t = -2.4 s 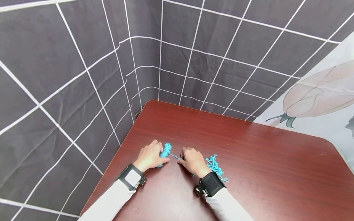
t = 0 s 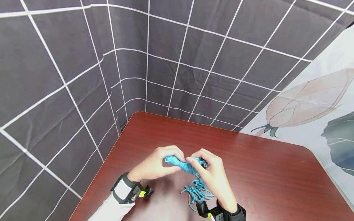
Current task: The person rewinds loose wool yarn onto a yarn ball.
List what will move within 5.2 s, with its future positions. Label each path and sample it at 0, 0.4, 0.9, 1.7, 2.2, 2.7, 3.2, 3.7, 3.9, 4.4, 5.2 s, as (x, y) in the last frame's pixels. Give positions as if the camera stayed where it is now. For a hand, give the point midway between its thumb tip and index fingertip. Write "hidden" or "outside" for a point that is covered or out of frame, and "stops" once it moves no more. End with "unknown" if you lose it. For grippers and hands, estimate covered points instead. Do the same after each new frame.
blue yarn skein with loose tail: (183, 165) (181, 166) (175, 145) (183, 174) (177, 155) (177, 152) (182, 170) (175, 149) (176, 149) (180, 163) (176, 151)
left hand: (184, 167) (182, 169) (177, 147) (184, 175) (179, 156) (181, 155) (182, 172) (178, 152) (180, 152) (184, 166) (179, 153)

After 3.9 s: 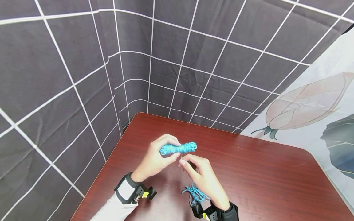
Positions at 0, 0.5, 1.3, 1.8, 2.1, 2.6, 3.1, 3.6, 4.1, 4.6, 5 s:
blue yarn skein with loose tail: (178, 149) (182, 162) (178, 150) (179, 156) (184, 165) (180, 153) (178, 153) (183, 169) (179, 151) (180, 156) (183, 170)
left hand: (182, 151) (186, 165) (181, 152) (184, 158) (186, 167) (181, 155) (181, 155) (185, 170) (181, 154) (184, 160) (185, 171)
right hand: (183, 165) (193, 160) (186, 163) (188, 162) unknown

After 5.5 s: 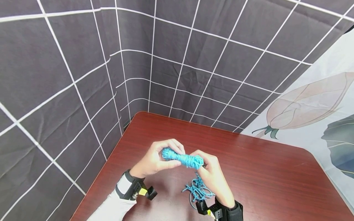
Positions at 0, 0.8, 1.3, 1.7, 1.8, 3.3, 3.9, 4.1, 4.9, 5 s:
blue yarn skein with loose tail: (183, 158) (181, 155) (184, 167) (183, 155) (182, 150) (180, 150) (182, 161) (183, 168) (179, 148) (178, 148)
left hand: (182, 160) (185, 158) (185, 168) (183, 157) (183, 153) (181, 153) (185, 164) (185, 170) (181, 151) (181, 150)
right hand: (192, 162) (187, 165) (192, 161) (189, 161) (185, 163) (184, 163) (192, 159) (193, 159) (186, 162) (185, 162)

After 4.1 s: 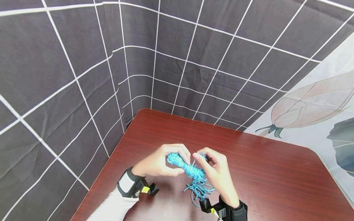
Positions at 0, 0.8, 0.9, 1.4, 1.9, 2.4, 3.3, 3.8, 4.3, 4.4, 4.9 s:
blue yarn skein with loose tail: (186, 167) (182, 147) (181, 146) (184, 164) (184, 160) (181, 147) (186, 160) (182, 147) (186, 168) (186, 168) (186, 157)
left hand: (188, 169) (184, 150) (185, 149) (186, 165) (184, 161) (185, 150) (184, 160) (185, 150) (188, 169) (188, 169) (186, 158)
right hand: (197, 158) (189, 161) (188, 161) (194, 158) (192, 159) (189, 161) (195, 162) (190, 164) (194, 161) (194, 161) (192, 164)

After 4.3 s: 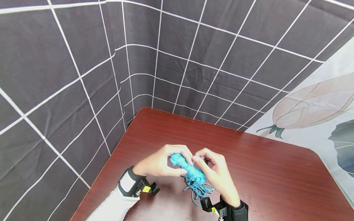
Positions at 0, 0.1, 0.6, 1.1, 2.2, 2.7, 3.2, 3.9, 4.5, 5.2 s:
blue yarn skein with loose tail: (188, 168) (188, 168) (188, 157) (184, 148) (186, 153) (185, 147) (187, 165) (185, 150) (186, 152) (188, 162)
left hand: (190, 169) (190, 169) (188, 158) (187, 150) (185, 156) (188, 151) (190, 167) (184, 152) (189, 155) (186, 163)

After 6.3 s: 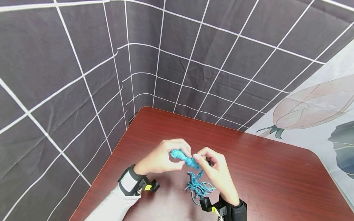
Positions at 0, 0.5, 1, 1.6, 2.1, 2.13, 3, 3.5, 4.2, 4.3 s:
blue yarn skein with loose tail: (186, 159) (189, 161) (185, 145) (188, 166) (189, 158) (189, 157) (186, 155) (187, 166) (186, 146) (186, 149)
left hand: (190, 162) (188, 161) (187, 149) (191, 168) (188, 159) (188, 158) (189, 157) (186, 166) (188, 150) (189, 153)

